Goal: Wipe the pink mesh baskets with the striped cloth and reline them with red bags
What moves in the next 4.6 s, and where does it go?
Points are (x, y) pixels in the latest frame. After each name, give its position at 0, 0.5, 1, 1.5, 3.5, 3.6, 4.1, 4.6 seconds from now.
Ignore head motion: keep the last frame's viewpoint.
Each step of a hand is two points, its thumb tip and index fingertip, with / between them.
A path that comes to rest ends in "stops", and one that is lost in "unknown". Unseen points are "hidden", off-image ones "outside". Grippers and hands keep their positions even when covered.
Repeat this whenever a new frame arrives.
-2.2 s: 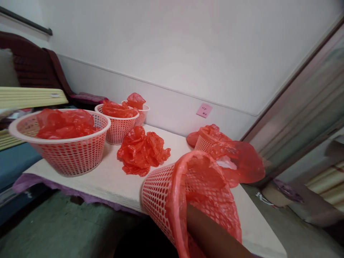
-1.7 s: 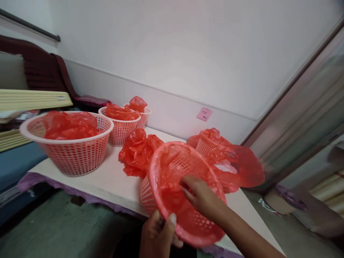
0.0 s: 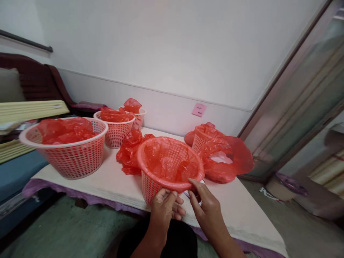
left hand: (178, 187)/(175, 193) (175, 191)/(173, 198) (138, 176)/(139, 179) (135, 155)/(136, 158) unknown
right hand: (192, 191)/(189, 179) (197, 193)/(196, 178) (177, 190)/(173, 190) (183, 202)/(178, 201) (189, 185)/(188, 189) (188, 186)/(186, 188) (176, 189)/(176, 190) (177, 189)/(175, 189)

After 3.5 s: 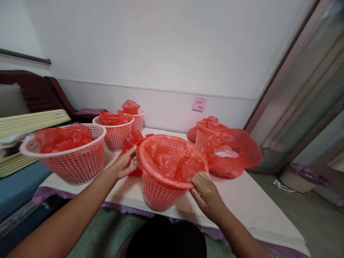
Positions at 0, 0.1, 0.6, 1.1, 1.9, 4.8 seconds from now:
pink mesh basket lined with a red bag: (169, 171) (170, 171) (164, 171) (161, 171) (161, 172) (263, 181)
right hand: (189, 185)/(189, 189) (188, 186)/(187, 188) (176, 190)/(176, 191) (177, 190)/(175, 190) (200, 187)/(199, 185) (292, 195)/(296, 203)

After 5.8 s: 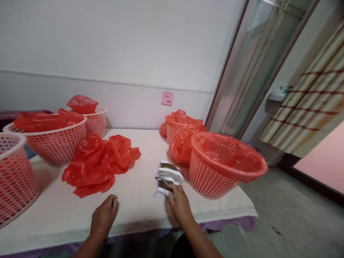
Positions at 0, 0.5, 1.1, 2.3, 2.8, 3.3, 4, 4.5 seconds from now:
brown and white striped cloth: (169, 178) (167, 173) (142, 183) (127, 189) (130, 189) (149, 183) (129, 196) (129, 196)
pale pink mesh basket: (15, 179) (15, 179) (15, 179) hidden hidden (81, 190) (89, 185) (94, 184)
crumpled red plastic bag: outside outside outside hidden hidden (49, 178) (56, 169) (58, 177)
right hand: (173, 195)/(168, 189) (168, 186)/(164, 182) (150, 197)/(144, 195) (134, 207)/(129, 199) (136, 203)/(133, 199) (156, 196)/(150, 193) (94, 165)/(103, 143) (90, 165)/(84, 168)

